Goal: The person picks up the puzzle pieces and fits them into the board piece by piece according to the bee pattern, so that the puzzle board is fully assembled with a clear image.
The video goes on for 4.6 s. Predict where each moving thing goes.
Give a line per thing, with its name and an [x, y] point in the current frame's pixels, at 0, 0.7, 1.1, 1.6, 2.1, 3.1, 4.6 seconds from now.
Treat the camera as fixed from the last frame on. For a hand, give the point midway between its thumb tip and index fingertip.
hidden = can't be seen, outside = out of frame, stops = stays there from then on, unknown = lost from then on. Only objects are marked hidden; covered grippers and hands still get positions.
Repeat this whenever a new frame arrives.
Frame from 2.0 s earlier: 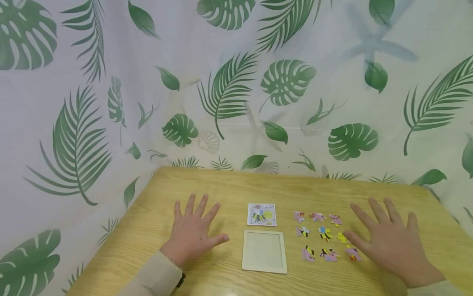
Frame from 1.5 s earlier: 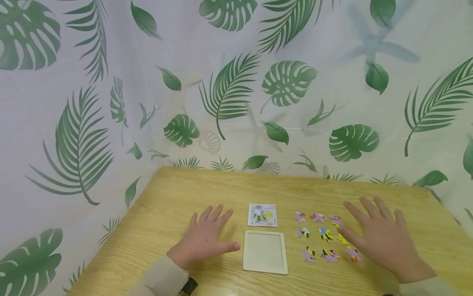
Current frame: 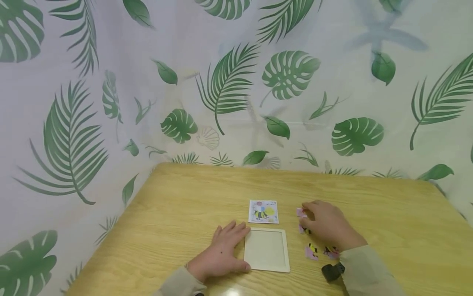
pink corner puzzle piece with red spot: [301, 212] [302, 212] [301, 212] [301, 213] [301, 212] [298, 213] [259, 235]
right hand: [301, 206] [302, 206] [299, 204] [302, 206] [301, 206] [298, 204] [265, 223]

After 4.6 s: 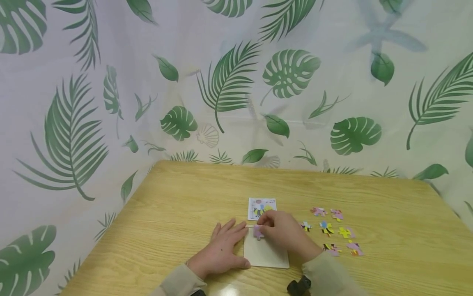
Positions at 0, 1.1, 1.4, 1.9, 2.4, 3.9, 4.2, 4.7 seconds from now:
right hand: [264, 220] [260, 221] [260, 223] [262, 225] [261, 226] [307, 200] [319, 201] [318, 204]

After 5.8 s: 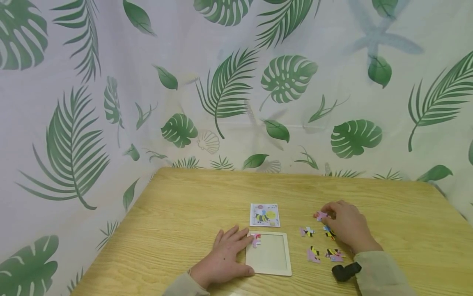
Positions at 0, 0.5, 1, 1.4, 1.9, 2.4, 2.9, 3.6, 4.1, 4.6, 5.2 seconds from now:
pink edge puzzle piece with red tab: [321, 216] [316, 215] [297, 219] [281, 227] [269, 239] stops
right hand: [321, 210] [317, 207] [301, 210] [288, 216] [276, 226] stops

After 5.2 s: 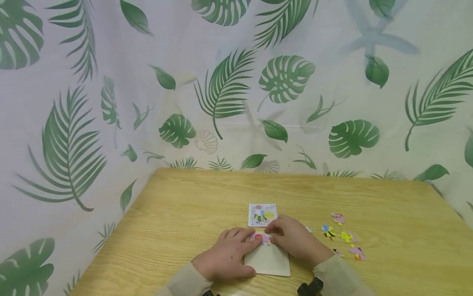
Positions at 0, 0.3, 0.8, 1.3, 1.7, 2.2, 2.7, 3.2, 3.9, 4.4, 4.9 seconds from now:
pink corner puzzle piece with yellow tab: [338, 219] [338, 219] [338, 219] [338, 219] [338, 219] [339, 218] [339, 218] [336, 215] [307, 218] [290, 229] [277, 240]
right hand: [272, 228] [277, 225] [299, 212] [327, 205] [336, 209] [335, 211] [335, 213] [334, 206] [309, 208] [292, 217] [282, 226]

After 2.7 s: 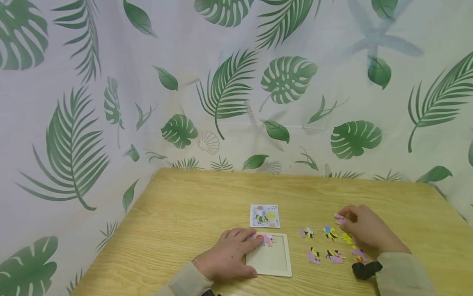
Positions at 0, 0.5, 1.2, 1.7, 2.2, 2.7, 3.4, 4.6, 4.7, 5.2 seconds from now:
pink corner puzzle piece with yellow tab: [341, 219] [338, 216] [309, 219] [291, 229] [279, 240] stops
right hand: [337, 214] [336, 207] [310, 209] [294, 218] [284, 227] [281, 229] stops

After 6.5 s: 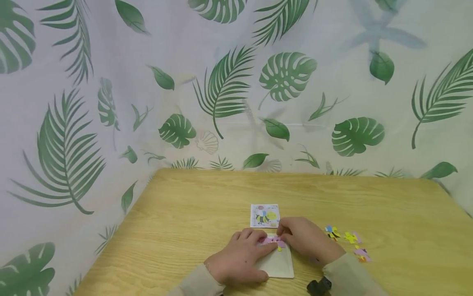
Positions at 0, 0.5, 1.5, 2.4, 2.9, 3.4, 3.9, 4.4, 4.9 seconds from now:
pink and white puzzle piece with bee stripes: hidden hidden hidden [307, 232] [307, 232] [307, 232] [308, 233] [298, 232] [271, 241]
left hand: [277, 249] [277, 248] [261, 246] [260, 245] [261, 245] [262, 245] [260, 244] [257, 242] unknown
right hand: [283, 229] [284, 229] [283, 229] [307, 229] [312, 225] [309, 226] [309, 226] [301, 225] [277, 234]

